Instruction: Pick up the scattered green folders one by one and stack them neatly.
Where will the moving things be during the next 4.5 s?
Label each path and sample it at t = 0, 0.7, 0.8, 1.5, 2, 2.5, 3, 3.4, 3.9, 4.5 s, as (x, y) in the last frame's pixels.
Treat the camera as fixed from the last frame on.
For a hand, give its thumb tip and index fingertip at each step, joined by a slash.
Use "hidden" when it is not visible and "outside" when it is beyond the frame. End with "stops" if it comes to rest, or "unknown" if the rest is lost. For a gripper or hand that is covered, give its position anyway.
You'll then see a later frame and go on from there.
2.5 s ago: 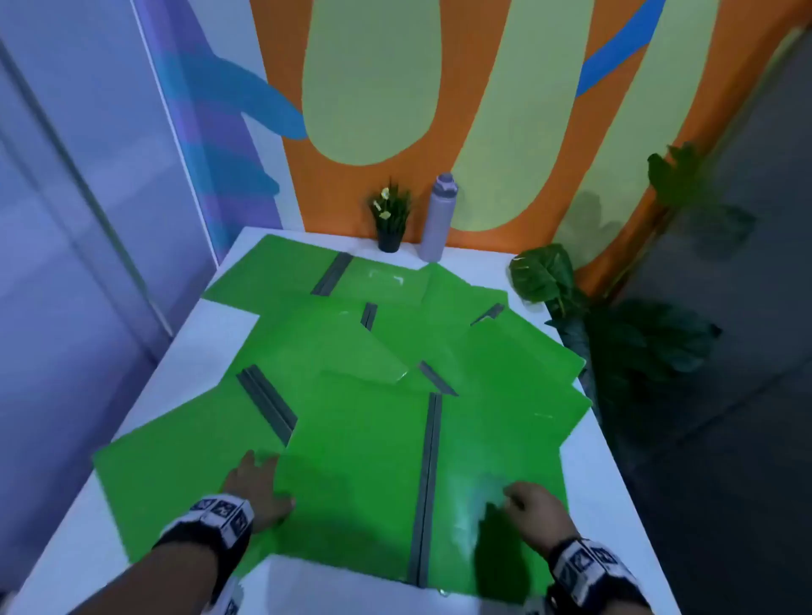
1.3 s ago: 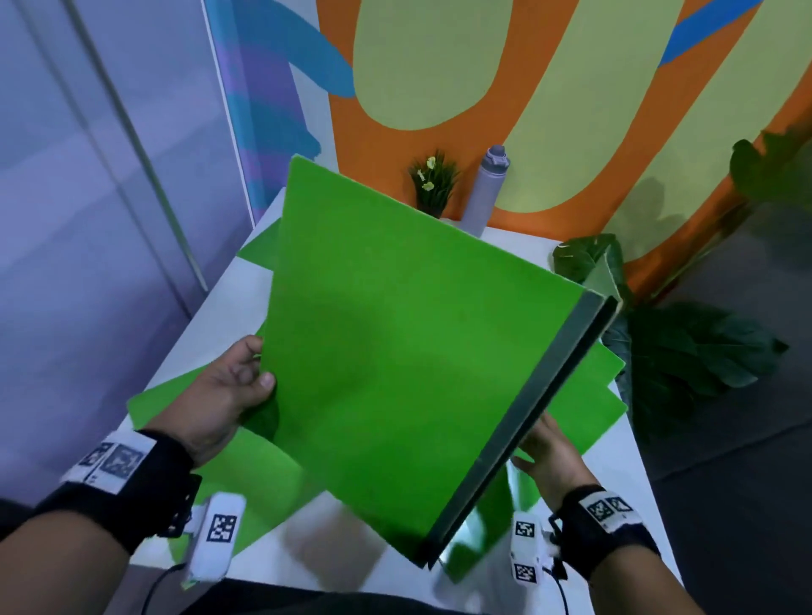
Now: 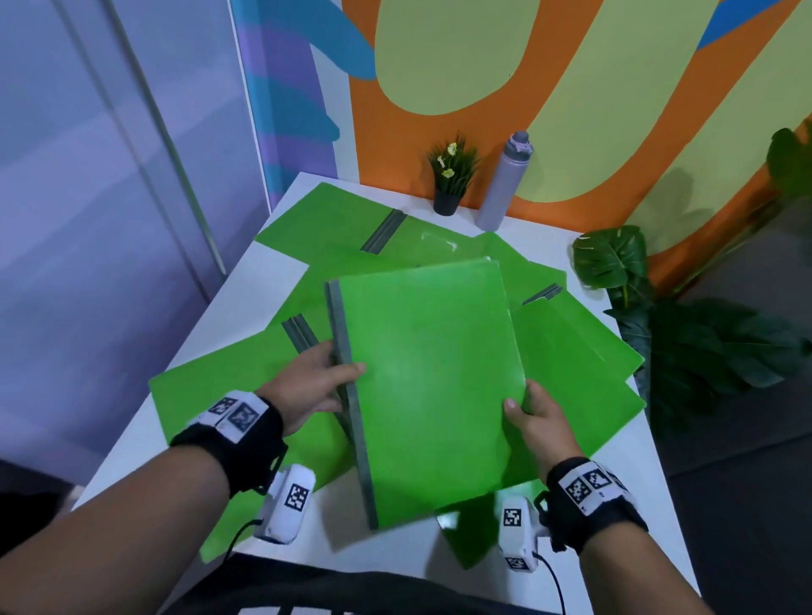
green folder with grey spine: (429, 391) (458, 461) (457, 459) (479, 405) (443, 341) (402, 385) (371, 401) (348, 339) (302, 321) hidden
green folder with grey spine: (266, 378) (314, 409) (311, 425) (305, 347) (334, 330) (406, 495) hidden hidden hidden hidden
green folder with grey spine: (568, 387) (568, 387) (568, 387) (568, 387) (568, 387) (533, 390) (523, 380) (546, 310) (416, 397) (460, 374)
left hand: (365, 370)/(357, 355) (327, 473)/(307, 420) (303, 490)/(301, 435) (270, 353)/(268, 359) (286, 363)/(302, 342) (328, 405)/(332, 386) (305, 417)/(312, 394) (292, 372)/(310, 331) (353, 424)/(331, 366) (357, 377)/(339, 344)
right hand: (504, 403)/(525, 379) (528, 479)/(530, 469) (526, 472)/(532, 456) (542, 434)/(554, 412) (505, 390)/(518, 369) (513, 414)/(526, 394) (556, 438)/(564, 421) (543, 342)/(539, 334) (430, 490)/(387, 467) (476, 376)/(499, 361)

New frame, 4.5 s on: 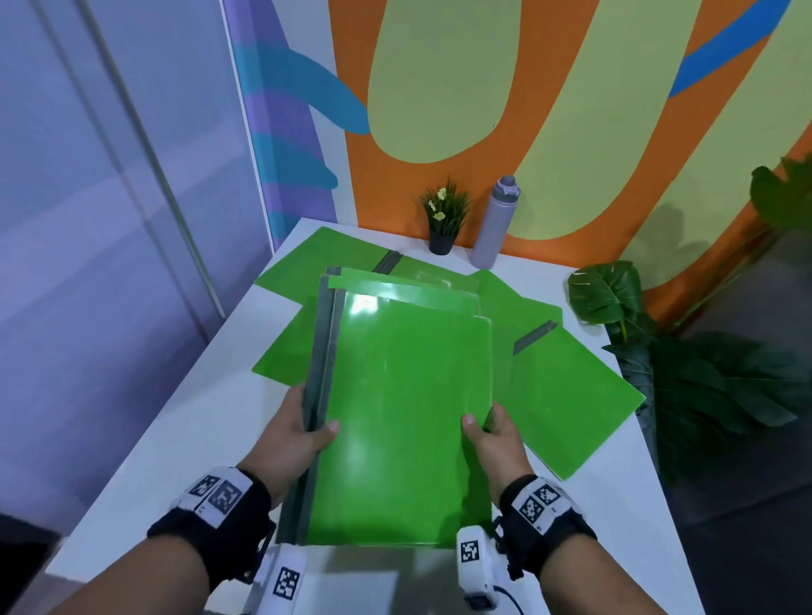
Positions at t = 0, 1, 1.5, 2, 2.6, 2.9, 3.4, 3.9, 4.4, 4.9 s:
green folder with grey spine: (403, 425) (299, 367) (344, 435) (465, 513) (492, 531) (496, 490) (437, 446) (312, 479) (270, 494) (201, 440)
green folder with grey spine: (289, 353) (413, 373) (372, 570) (314, 523) (304, 526) (302, 462) (315, 415) hidden hidden hidden
green folder with grey spine: (374, 261) (374, 261) (374, 261) (374, 261) (374, 261) (374, 261) (374, 261) (374, 261) (342, 347) (376, 322)
left hand: (339, 421)/(323, 387) (246, 394)/(236, 371) (285, 449)/(276, 421) (367, 467)/(344, 465) (307, 523)/(316, 487) (273, 460)/(297, 408) (282, 443)/(282, 383) (251, 460)/(247, 439) (208, 499)/(203, 482) (144, 449)/(140, 431)
right hand: (463, 418)/(489, 402) (456, 379)/(474, 363) (456, 461)/(465, 447) (528, 488)/(552, 458) (552, 500)/(578, 473) (556, 476)/(584, 454) (496, 440)/(525, 417) (431, 433)/(426, 423) (418, 438)/(431, 440) (470, 367)/(482, 341)

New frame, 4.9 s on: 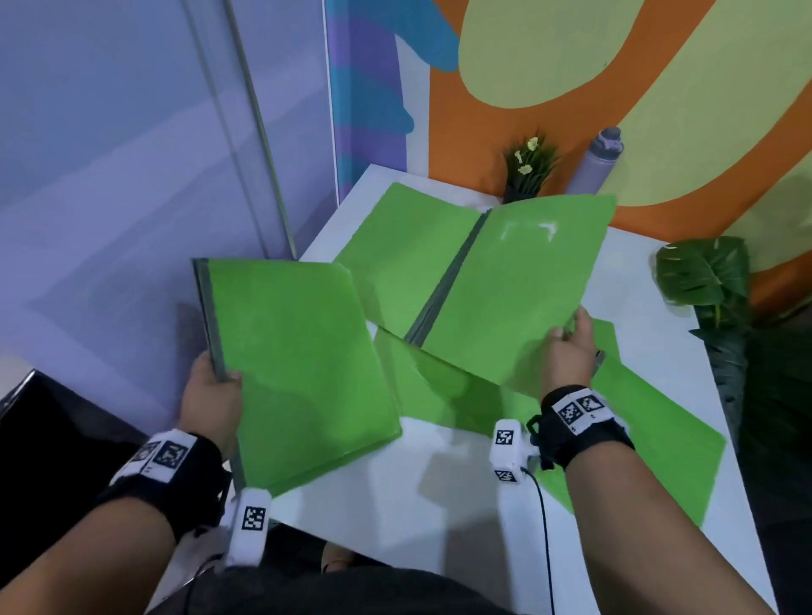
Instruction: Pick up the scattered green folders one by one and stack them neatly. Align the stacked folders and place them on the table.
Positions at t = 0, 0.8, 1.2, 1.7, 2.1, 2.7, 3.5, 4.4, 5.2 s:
green folder with grey spine: (457, 276) (455, 381) (464, 376) (421, 398) (446, 414) hidden hidden hidden hidden
green folder with grey spine: (603, 406) (603, 406) (583, 410) (626, 370) (505, 353) (522, 409) (544, 395) (550, 357) (515, 380)
green folder with grey spine: hidden hidden hidden (509, 403) (509, 403) (509, 403) (377, 407) (424, 324) hidden
left hand: (236, 373)/(231, 356) (330, 332)/(355, 325) (368, 364)/(364, 341) (339, 380)/(330, 361) (383, 371)/(381, 357) (432, 384)/(435, 379) (374, 424)/(339, 392) (379, 352)/(395, 331) (415, 410)/(420, 389)
right hand: (559, 333)/(574, 308) (503, 373)/(516, 360) (528, 436)/(544, 397) (603, 429)/(588, 383) (505, 423)/(485, 389) (572, 436)/(584, 421) (604, 442)/(602, 425) (610, 417)/(609, 394) (552, 421)/(561, 393)

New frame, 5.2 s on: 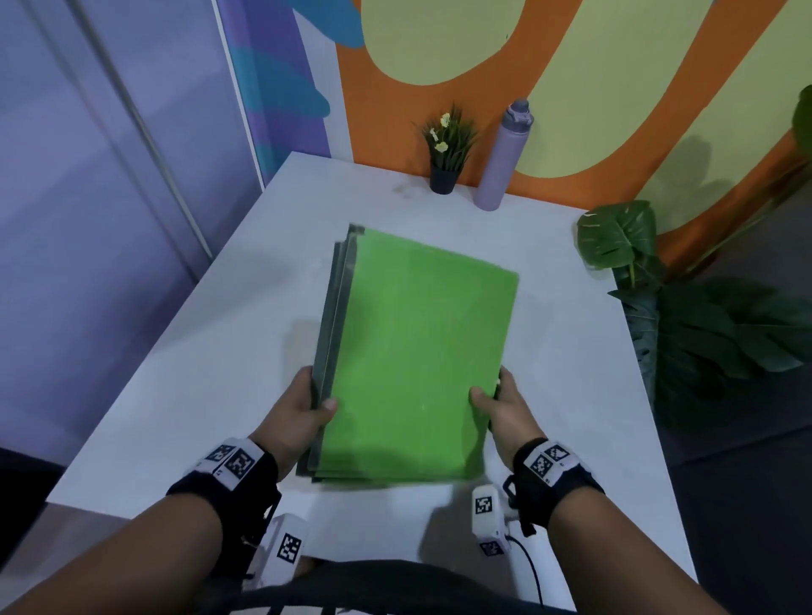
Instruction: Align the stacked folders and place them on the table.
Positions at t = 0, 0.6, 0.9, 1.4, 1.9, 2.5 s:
green folder with grey spine: (416, 358) (406, 353) (399, 351) (402, 349) (402, 356) (392, 291)
left hand: (332, 401)/(336, 379) (336, 349)/(318, 287) (327, 333)/(317, 275) (343, 327)/(327, 292) (338, 385)/(338, 373) (328, 319)/(312, 317)
right hand: (472, 394)/(482, 365) (484, 350)/(519, 284) (485, 334)/(502, 268) (489, 329)/(513, 293) (479, 371)/(478, 350) (474, 343)/(477, 316)

